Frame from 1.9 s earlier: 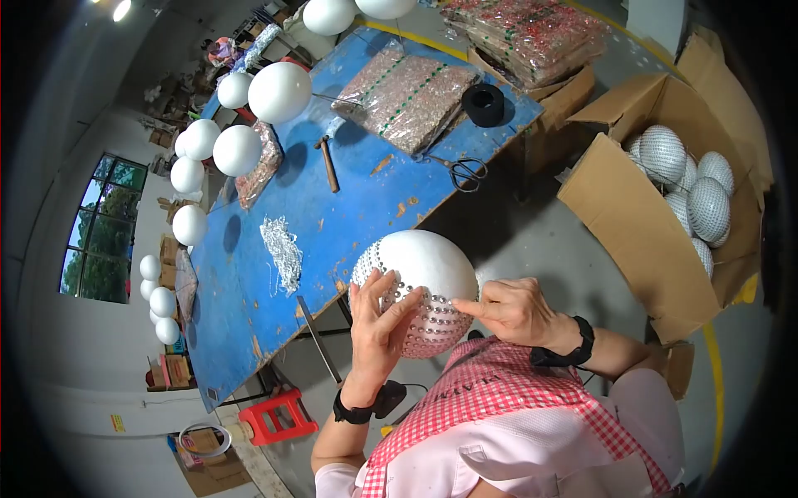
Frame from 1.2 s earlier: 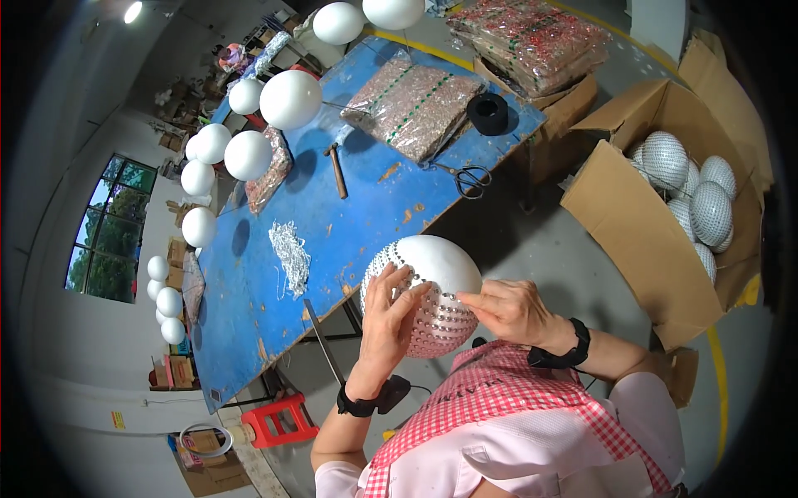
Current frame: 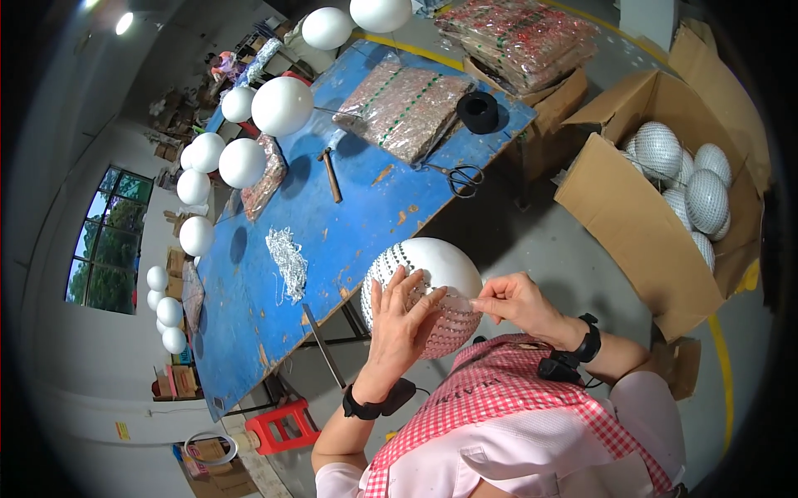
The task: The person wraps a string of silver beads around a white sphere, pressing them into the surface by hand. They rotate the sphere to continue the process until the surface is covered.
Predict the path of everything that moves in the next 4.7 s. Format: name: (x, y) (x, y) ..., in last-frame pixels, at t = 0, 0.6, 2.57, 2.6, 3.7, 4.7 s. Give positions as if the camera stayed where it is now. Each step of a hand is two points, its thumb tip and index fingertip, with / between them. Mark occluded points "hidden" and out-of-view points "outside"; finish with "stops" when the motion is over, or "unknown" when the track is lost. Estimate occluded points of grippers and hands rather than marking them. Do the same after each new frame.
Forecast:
white sphere partly covered in silver beads: (421, 298) (422, 299) (425, 305) (425, 305) (421, 316) (426, 316)
string of silver beads: (464, 299) (459, 302) (465, 323) (465, 323) (466, 313) (478, 328)
left hand: (433, 316)/(444, 291) (428, 314)/(438, 291) (443, 336)/(455, 309) (445, 337)/(456, 310) (453, 328)/(459, 307) (458, 338)/(459, 313)
right hand: (475, 302)/(476, 313) (467, 305)/(477, 314) (476, 328)/(476, 326) (476, 328)/(477, 328) (482, 327)/(475, 318) (487, 330)/(488, 321)

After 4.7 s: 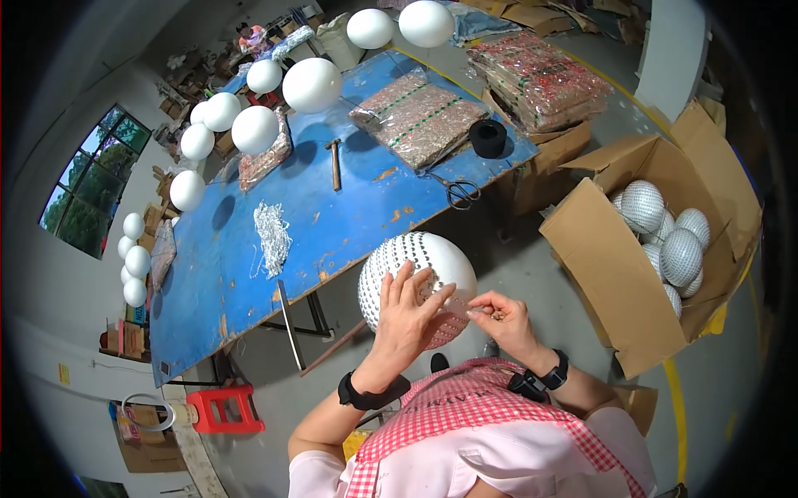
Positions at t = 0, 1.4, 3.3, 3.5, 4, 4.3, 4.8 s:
left hand: (442, 317)/(449, 290) (434, 321)/(445, 304) (418, 320)/(439, 302) (432, 330)/(443, 298) (430, 332)/(446, 313) (428, 332)/(446, 310) (424, 336)/(441, 315)
right hand: (470, 314)/(472, 307) (459, 324)/(463, 333) (453, 316)/(457, 323) (454, 320)/(463, 328) (463, 324)/(467, 330) (466, 328)/(467, 331) (468, 336)/(469, 330)

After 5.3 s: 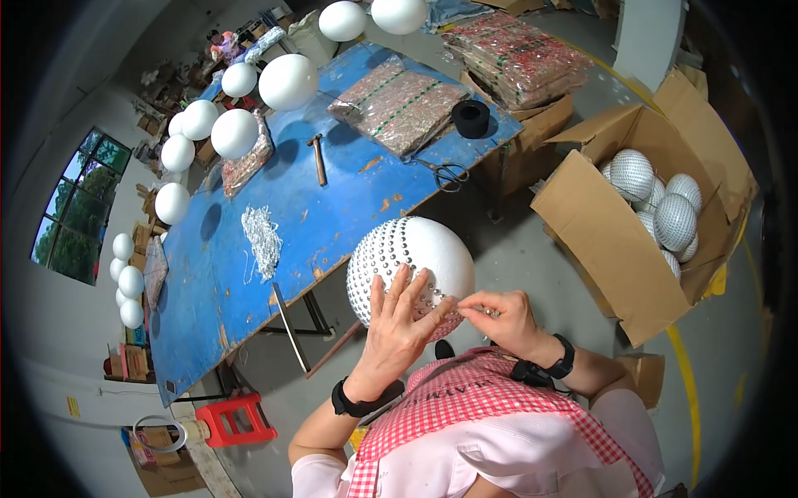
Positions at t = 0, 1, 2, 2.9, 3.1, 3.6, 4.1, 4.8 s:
white sphere partly covered in silver beads: (410, 280) (408, 279) (405, 277) (391, 276) (389, 276) (387, 272) (381, 269) (386, 261)
string of silver beads: (455, 306) (450, 304) (454, 302) (452, 287) (450, 293) (441, 287) (436, 281) (431, 261)
left hand: (433, 322)/(451, 299) (424, 316)/(435, 292) (417, 315)/(437, 292) (405, 302)/(412, 275) (409, 300)/(418, 275) (392, 288)/(410, 269) (385, 284)/(401, 260) (385, 278)/(393, 240)
right hand: (464, 310)/(464, 305) (459, 312)/(463, 306) (463, 313)/(469, 321) (470, 301)/(473, 300) (465, 312)/(473, 315) (460, 301)/(463, 321) (455, 290)/(456, 312) (442, 263)/(451, 271)

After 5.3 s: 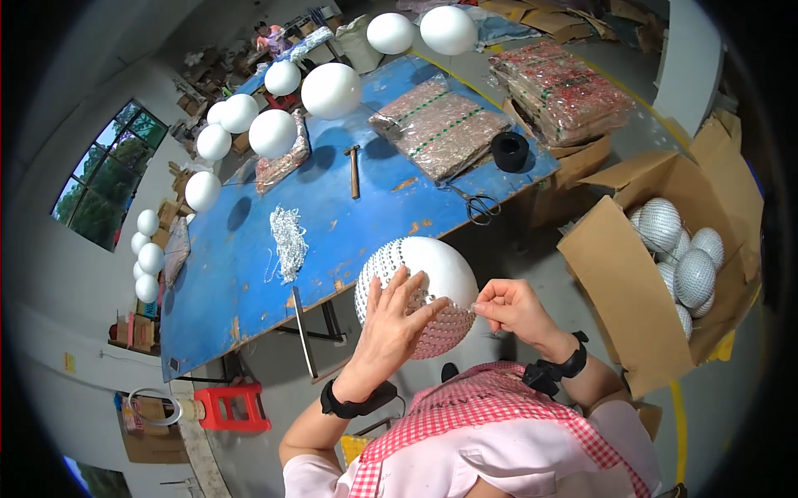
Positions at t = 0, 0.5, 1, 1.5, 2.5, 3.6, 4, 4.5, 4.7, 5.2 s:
white sphere partly covered in silver beads: (416, 298) (418, 296) (420, 294) (420, 295) (425, 292) (434, 298) (436, 301) stops
string of silver beads: (461, 309) (463, 307) (469, 307) (471, 314) (463, 290) (468, 300) (475, 309) (473, 317) (478, 319) (481, 328)
left hand: (421, 323)/(444, 301) (425, 323)/(437, 295) (424, 320)/(444, 299) (426, 321)/(439, 296) (435, 306)/(447, 281) (445, 313)/(454, 281) (457, 316)/(468, 297) (466, 321)/(467, 291) (466, 326)/(470, 298) (464, 333)/(481, 307)
right hand: (473, 308)/(480, 312) (478, 303)/(485, 302) (481, 299)/(486, 309) (490, 320)/(494, 326) (474, 292)/(485, 300) (477, 302)/(485, 309) (485, 311)/(492, 321) (480, 314)/(488, 322) (486, 319)/(493, 325) (486, 328)/(489, 332)

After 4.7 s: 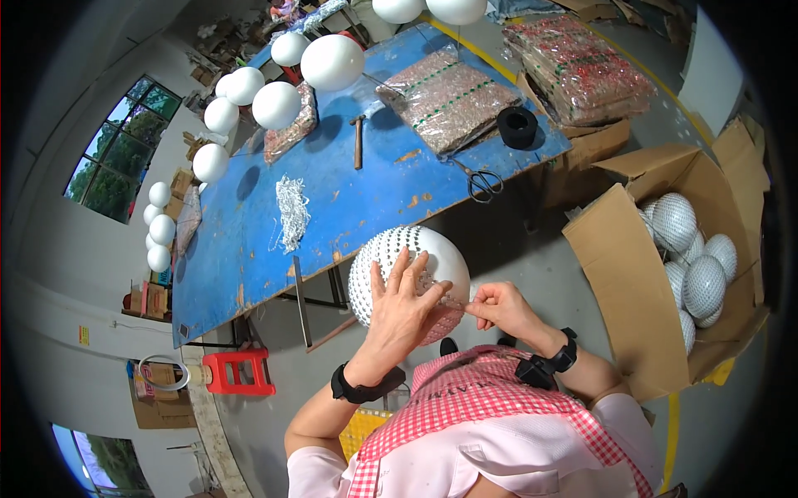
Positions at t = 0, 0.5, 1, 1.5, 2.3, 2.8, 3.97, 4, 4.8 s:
white sphere partly covered in silver beads: (409, 286) (413, 290) (407, 296) (404, 303) (392, 308) (390, 308) (383, 303) stops
string of silver beads: (459, 305) (461, 314) (449, 308) (436, 303) (442, 311) (432, 314) (421, 312) (421, 312) (415, 308)
left hand: (442, 312)/(447, 283) (439, 320)/(457, 295) (420, 322)/(441, 305) (418, 308)/(429, 287) (416, 313)/(423, 280) (403, 307)/(426, 300) (421, 359)/(414, 300) (419, 355)/(413, 300) (411, 340)/(414, 301)
right hand: (466, 307)/(474, 313) (466, 315)/(469, 319) (467, 326)/(456, 310) (465, 328)/(443, 313) (460, 335)/(445, 320) (449, 344)/(439, 325) (438, 333)/(422, 316) (438, 332)/(422, 314) (424, 318)/(424, 314)

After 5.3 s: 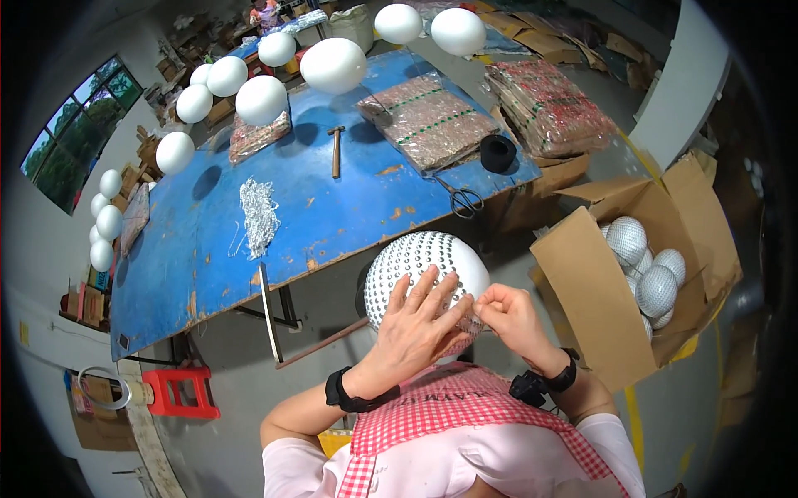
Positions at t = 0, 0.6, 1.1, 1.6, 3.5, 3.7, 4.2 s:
left hand: (462, 335)/(468, 298) (437, 327)/(459, 292) (446, 334)/(472, 303) (449, 333)/(474, 303) (443, 339)/(468, 306) (440, 335)/(469, 307) (428, 328)/(467, 307)
right hand: (475, 305)/(479, 313) (479, 314)/(483, 325) (477, 318)/(482, 311) (479, 316)/(483, 315) (486, 322)/(487, 325) (494, 329)/(493, 338) (491, 332)/(493, 337)

